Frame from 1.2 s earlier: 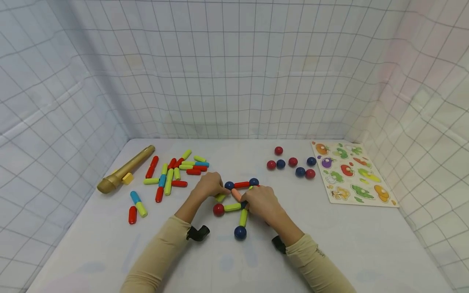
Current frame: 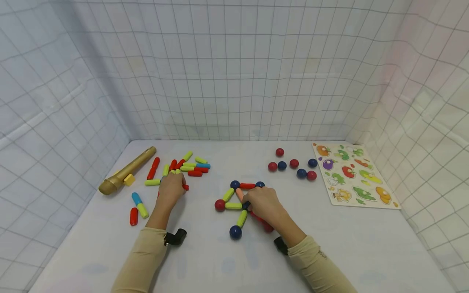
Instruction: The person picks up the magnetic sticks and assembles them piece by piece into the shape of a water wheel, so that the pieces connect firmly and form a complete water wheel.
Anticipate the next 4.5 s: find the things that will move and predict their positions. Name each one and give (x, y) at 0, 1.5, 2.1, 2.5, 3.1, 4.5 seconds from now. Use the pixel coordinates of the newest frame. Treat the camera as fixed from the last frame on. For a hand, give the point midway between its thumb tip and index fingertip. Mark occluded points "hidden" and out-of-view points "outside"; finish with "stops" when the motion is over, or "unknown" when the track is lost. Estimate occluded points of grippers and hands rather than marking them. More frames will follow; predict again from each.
red magnetic stick: (185, 186) (224, 206) (243, 184) stops
lime green magnetic stick: (169, 188) (169, 188) (166, 189) (178, 191) (198, 195) (226, 203)
left hand: (177, 187) (215, 206) (166, 186) (165, 186) (192, 191) (214, 191)

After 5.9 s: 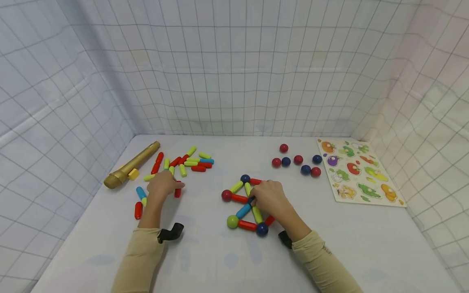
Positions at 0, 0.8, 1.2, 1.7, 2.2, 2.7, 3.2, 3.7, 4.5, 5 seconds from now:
red magnetic stick: (178, 192) (227, 206) stops
lime green magnetic stick: (144, 201) (144, 201) (144, 201) (144, 201) (147, 200) (149, 199) (151, 198) (189, 194) (250, 188) (245, 191)
light blue magnetic stick: (141, 192) (141, 192) (141, 192) (141, 192) (146, 191) (152, 191) (157, 190) (159, 190) stops
left hand: (179, 188) (222, 203) stops
right hand: (243, 201) (243, 201) (243, 201) (271, 205) (269, 201) (266, 195) stops

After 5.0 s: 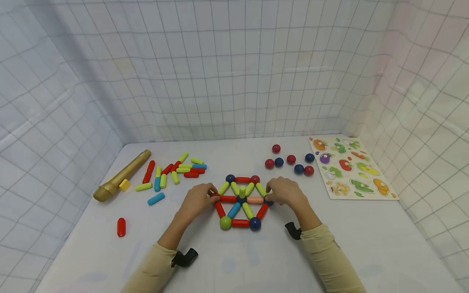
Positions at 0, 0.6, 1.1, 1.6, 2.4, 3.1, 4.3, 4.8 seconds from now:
red magnetic ball: (309, 171) (305, 168) (291, 159) (239, 178) (238, 187) stops
red magnetic stick: (191, 175) (191, 175) (191, 175) (191, 175) (193, 174) (215, 177) (227, 174) (227, 174)
left hand: (211, 197) (206, 201) (206, 201) (208, 207) (188, 175) (208, 174) (193, 173) (195, 172)
right hand: (258, 197) (293, 170) (278, 163) (231, 181) (230, 188) stops

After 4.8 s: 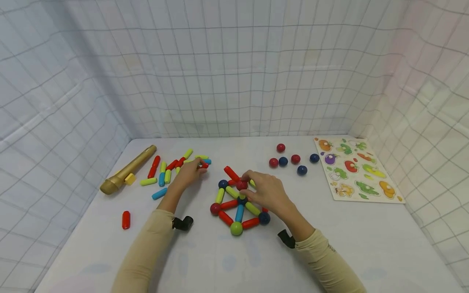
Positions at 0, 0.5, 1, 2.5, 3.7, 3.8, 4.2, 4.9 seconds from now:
red magnetic stick: (204, 166) (222, 173) (224, 177) (219, 184) (230, 169) stops
dark blue magnetic ball: (302, 170) (302, 170) (302, 170) (217, 173) (231, 159) stops
lime green magnetic stick: (191, 167) (191, 167) (191, 167) (191, 167) (191, 167) (191, 167) (197, 169) (223, 177)
left hand: (199, 169) (218, 175) (218, 180) (215, 188) (219, 174) unknown
right hand: (234, 187) (234, 187) (241, 180) (207, 175) (257, 196) stops

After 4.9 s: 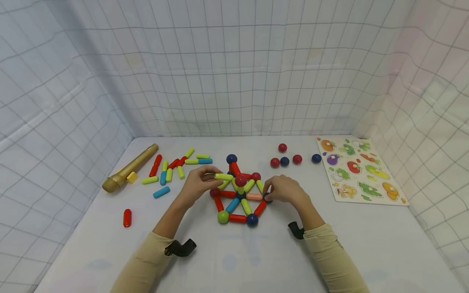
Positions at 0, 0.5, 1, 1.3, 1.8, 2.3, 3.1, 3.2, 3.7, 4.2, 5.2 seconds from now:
light blue magnetic stick: (161, 192) (161, 192) (175, 190) (210, 184) (213, 185) (212, 185) (209, 185) (209, 185) (208, 186) (209, 188) (218, 174)
red magnetic ball: (275, 163) (275, 163) (275, 163) (275, 163) (275, 163) (271, 163) (202, 171) (202, 176) (200, 179) (211, 168) (211, 168)
left hand: (215, 177) (192, 182) (173, 190) (201, 184) (208, 186) (209, 189) (208, 187) (209, 187) (210, 187) (209, 189) (183, 167)
right hand: (258, 197) (258, 197) (258, 197) (258, 197) (259, 191) (264, 163) (204, 170) (203, 175) (201, 178) (242, 161) (251, 191)

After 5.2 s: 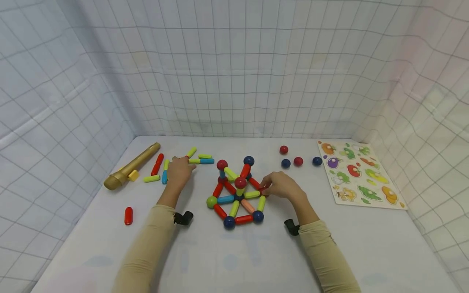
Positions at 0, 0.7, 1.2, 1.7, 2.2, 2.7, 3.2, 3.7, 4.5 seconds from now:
lime green magnetic stick: hidden (210, 180) (227, 182) stops
lime green magnetic stick: (171, 174) (171, 174) (171, 174) (179, 177) (188, 180) (198, 184) (211, 197) (214, 191) (215, 189)
dark blue magnetic ball: (286, 164) (286, 164) (286, 164) (286, 164) (286, 164) (286, 164) (286, 164) (286, 164) (256, 145)
left hand: (186, 167) (202, 176) (217, 184) (172, 168) (165, 171) (193, 183) (207, 195) (209, 193) (210, 192)
right hand: (254, 192) (254, 192) (254, 191) (254, 191) (254, 191) (254, 192) (254, 192) (265, 178) (247, 148)

